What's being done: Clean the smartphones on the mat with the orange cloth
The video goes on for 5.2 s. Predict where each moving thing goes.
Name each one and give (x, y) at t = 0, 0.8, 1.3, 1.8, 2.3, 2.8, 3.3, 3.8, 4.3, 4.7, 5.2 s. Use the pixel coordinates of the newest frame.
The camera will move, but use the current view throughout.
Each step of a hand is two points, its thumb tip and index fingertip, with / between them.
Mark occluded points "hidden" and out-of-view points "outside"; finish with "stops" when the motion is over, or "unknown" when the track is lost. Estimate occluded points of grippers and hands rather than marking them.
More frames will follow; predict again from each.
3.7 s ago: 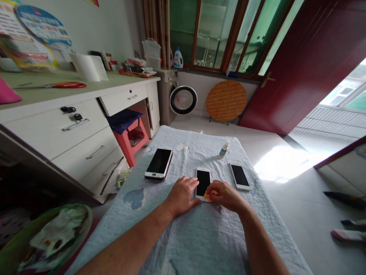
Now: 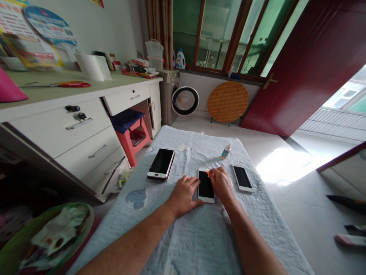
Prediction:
orange cloth: (209, 174) (210, 173) (198, 171) (206, 176) (204, 198) (200, 197) (213, 199) (210, 176) (206, 186) (209, 200) (213, 187)
right hand: (211, 173)/(209, 176) (212, 172)/(210, 175) (199, 169)/(198, 172) (206, 174)/(205, 178) (207, 198)/(204, 199) (202, 198)/(198, 200) (216, 199)/(212, 200) (211, 176)/(209, 178) (208, 185)/(204, 188) (213, 200)/(208, 202) (214, 188)/(211, 189)

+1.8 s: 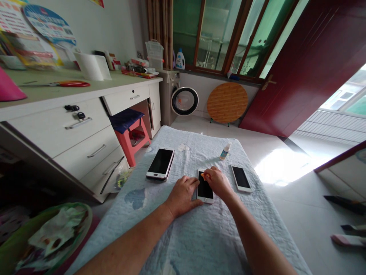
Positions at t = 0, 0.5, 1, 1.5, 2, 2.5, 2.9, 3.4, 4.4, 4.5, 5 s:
orange cloth: (205, 176) (203, 198) (199, 198) (212, 199) (209, 176) (205, 186) (209, 201) (212, 188) (205, 170) (199, 170) (208, 170)
right hand: (205, 174)/(205, 179) (206, 198)/(203, 200) (201, 198)/(198, 200) (215, 200)/(211, 200) (210, 176)/(208, 178) (207, 185)/(203, 188) (212, 200)/(207, 202) (213, 188)/(210, 189) (205, 168)/(203, 171) (200, 168)/(199, 170) (211, 169)/(208, 171)

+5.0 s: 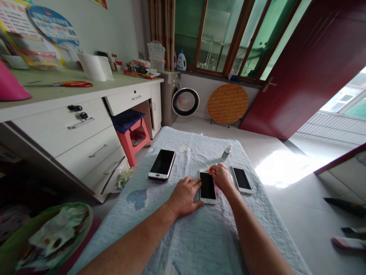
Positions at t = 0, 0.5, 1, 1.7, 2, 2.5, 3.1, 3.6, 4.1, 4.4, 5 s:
orange cloth: (209, 171) (199, 172) (201, 195) (209, 176) (211, 183) (203, 198) (214, 198) (211, 182) (214, 176) (215, 179) (218, 191)
right hand: (212, 170)/(209, 172) (201, 170)/(199, 172) (203, 196)/(201, 197) (211, 176)/(208, 177) (213, 183)/(211, 185) (203, 199)/(201, 201) (216, 199)/(213, 200) (211, 182)/(210, 184) (216, 174)/(213, 177) (216, 177)/(212, 178) (220, 190)/(216, 193)

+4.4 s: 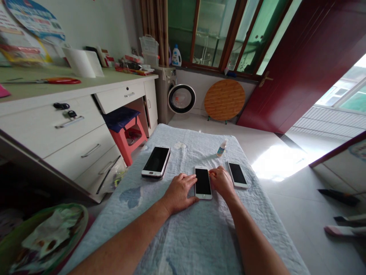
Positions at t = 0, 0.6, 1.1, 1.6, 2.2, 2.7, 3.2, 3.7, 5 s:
orange cloth: (210, 175) (213, 187) (216, 197) (216, 197) (211, 185) (209, 172) (211, 176) (213, 177) (210, 174)
right hand: (211, 173)/(208, 174) (215, 186)/(211, 189) (217, 196)/(214, 198) (217, 197)/(214, 200) (213, 185)/(210, 188) (211, 170)/(210, 171) (210, 175)/(210, 178) (211, 177)/(212, 183) (211, 172)/(210, 177)

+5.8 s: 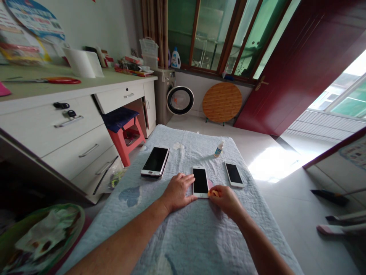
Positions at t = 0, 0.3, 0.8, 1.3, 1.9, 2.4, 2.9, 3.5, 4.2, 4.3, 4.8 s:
orange cloth: (213, 193) (213, 192) (207, 164) (204, 165) (194, 165) (204, 164) (196, 165) (207, 165) (193, 166) (192, 167) (191, 171)
right hand: (211, 196)/(208, 195) (212, 195)/(209, 196) (206, 164)/(204, 165) (206, 165)/(202, 167) (194, 164)/(192, 166) (205, 164)/(201, 166) (196, 164)/(193, 166) (208, 165)/(205, 168) (194, 165)/(190, 167) (194, 166)/(190, 168) (193, 170)/(190, 174)

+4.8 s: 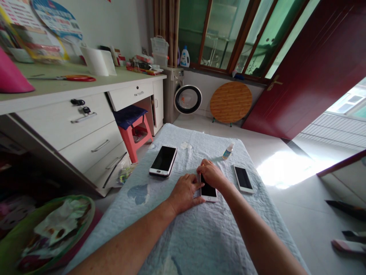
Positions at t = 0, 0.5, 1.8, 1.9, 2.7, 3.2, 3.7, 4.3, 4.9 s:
orange cloth: (199, 173) (199, 168) (197, 172) (198, 176) hidden hidden hidden (202, 197) (219, 186)
left hand: (206, 202)/(205, 185) (207, 202)/(205, 185) (204, 202)/(205, 185) (204, 201)/(205, 186) (204, 202)/(202, 189) (204, 203)/(198, 163) (204, 203)/(201, 165) (200, 199)/(202, 167) (197, 191)/(200, 179)
right hand: (201, 172)/(198, 175) (200, 166)/(198, 168) (200, 173)/(198, 176) (199, 178)/(199, 181) (199, 178)/(198, 180) (200, 185)/(199, 187) (199, 187)/(197, 188) (202, 198)/(200, 201) (221, 185)/(216, 186)

